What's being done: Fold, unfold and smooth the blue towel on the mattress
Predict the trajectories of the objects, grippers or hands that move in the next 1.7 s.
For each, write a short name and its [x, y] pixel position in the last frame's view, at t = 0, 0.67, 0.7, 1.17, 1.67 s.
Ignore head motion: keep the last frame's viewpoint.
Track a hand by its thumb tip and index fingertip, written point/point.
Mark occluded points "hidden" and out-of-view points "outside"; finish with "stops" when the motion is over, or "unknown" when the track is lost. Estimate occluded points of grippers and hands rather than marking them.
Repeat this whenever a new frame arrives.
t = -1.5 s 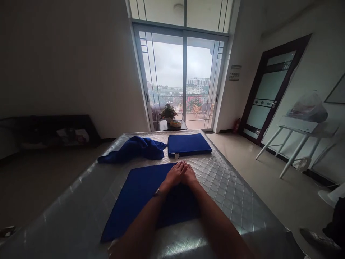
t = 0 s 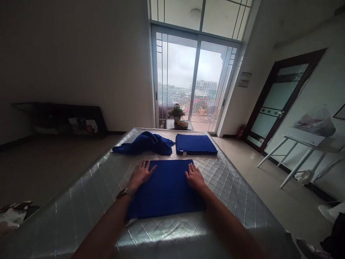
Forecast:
left hand: [156, 166]/[149, 160] [194, 172]/[190, 166] [194, 172]/[189, 166] [156, 178]/[150, 169] [152, 178]/[144, 170]
right hand: [186, 170]/[189, 164] [188, 174]/[188, 165] [187, 174]/[189, 165] [187, 171]/[190, 164] [187, 183]/[191, 173]

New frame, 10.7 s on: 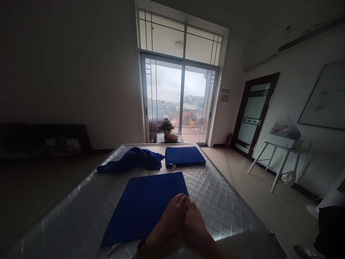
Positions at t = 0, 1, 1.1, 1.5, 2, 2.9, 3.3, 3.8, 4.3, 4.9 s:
right hand: [179, 213]/[178, 199] [181, 217]/[182, 204] [182, 219]/[183, 205] [183, 220]/[183, 205] [183, 219]/[183, 205] [176, 194]/[180, 185] [177, 199]/[179, 187] [177, 195]/[180, 186] [176, 188]/[178, 181] [175, 184]/[179, 177]

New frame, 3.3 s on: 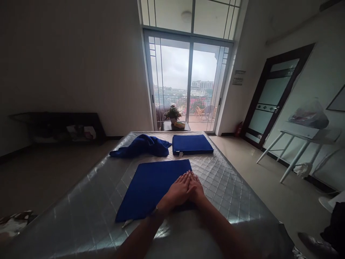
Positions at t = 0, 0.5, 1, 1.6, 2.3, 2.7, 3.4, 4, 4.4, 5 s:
left hand: [196, 186]/[192, 175] [155, 186]/[149, 177] [147, 189]/[143, 179] [146, 189]/[140, 179] [191, 172]/[187, 167] [157, 173]/[151, 168] [152, 174]/[145, 169] [151, 173]/[144, 168] [187, 168]/[187, 163] [157, 166]/[152, 162]
right hand: [184, 184]/[186, 173] [184, 181]/[187, 172] [183, 175]/[185, 168] [183, 171]/[186, 164] [184, 175]/[185, 165] [183, 171]/[186, 164] [182, 166]/[184, 160] stops

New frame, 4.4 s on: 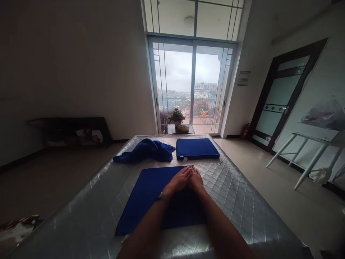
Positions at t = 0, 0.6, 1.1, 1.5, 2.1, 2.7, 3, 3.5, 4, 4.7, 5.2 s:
left hand: [191, 175]/[192, 169] [160, 173]/[155, 168] [157, 174]/[151, 168] [157, 174]/[151, 168] [189, 178]/[188, 172] [151, 182]/[146, 176] [151, 182]/[145, 176] [149, 182]/[141, 175] [197, 200]/[195, 187] [142, 214]/[138, 198] [184, 216]/[179, 198]
right hand: [187, 175]/[188, 167] [187, 173]/[189, 166] [186, 174]/[189, 167] [185, 178]/[188, 171] [186, 181]/[188, 171] [186, 178]/[189, 170] [186, 179]/[188, 170] [188, 198]/[192, 186] [190, 201]/[191, 187] [189, 203]/[191, 188] [189, 212]/[192, 197]

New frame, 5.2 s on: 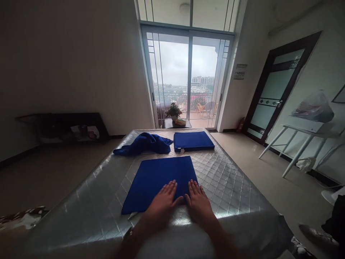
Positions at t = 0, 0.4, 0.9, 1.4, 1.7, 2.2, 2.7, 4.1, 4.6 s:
left hand: [181, 198]/[177, 183] [175, 198]/[173, 184] [148, 204]/[140, 189] [148, 204]/[140, 189] [147, 204]/[139, 190] [191, 178]/[187, 170] [163, 177]/[158, 170] [149, 180]/[142, 172] unknown
right hand: [186, 194]/[188, 183] [187, 194]/[189, 183] [187, 194]/[189, 183] [184, 175]/[186, 167] [184, 173]/[187, 165] [186, 175]/[186, 166] [185, 173]/[187, 166] [183, 163]/[185, 157] [184, 166]/[184, 158]

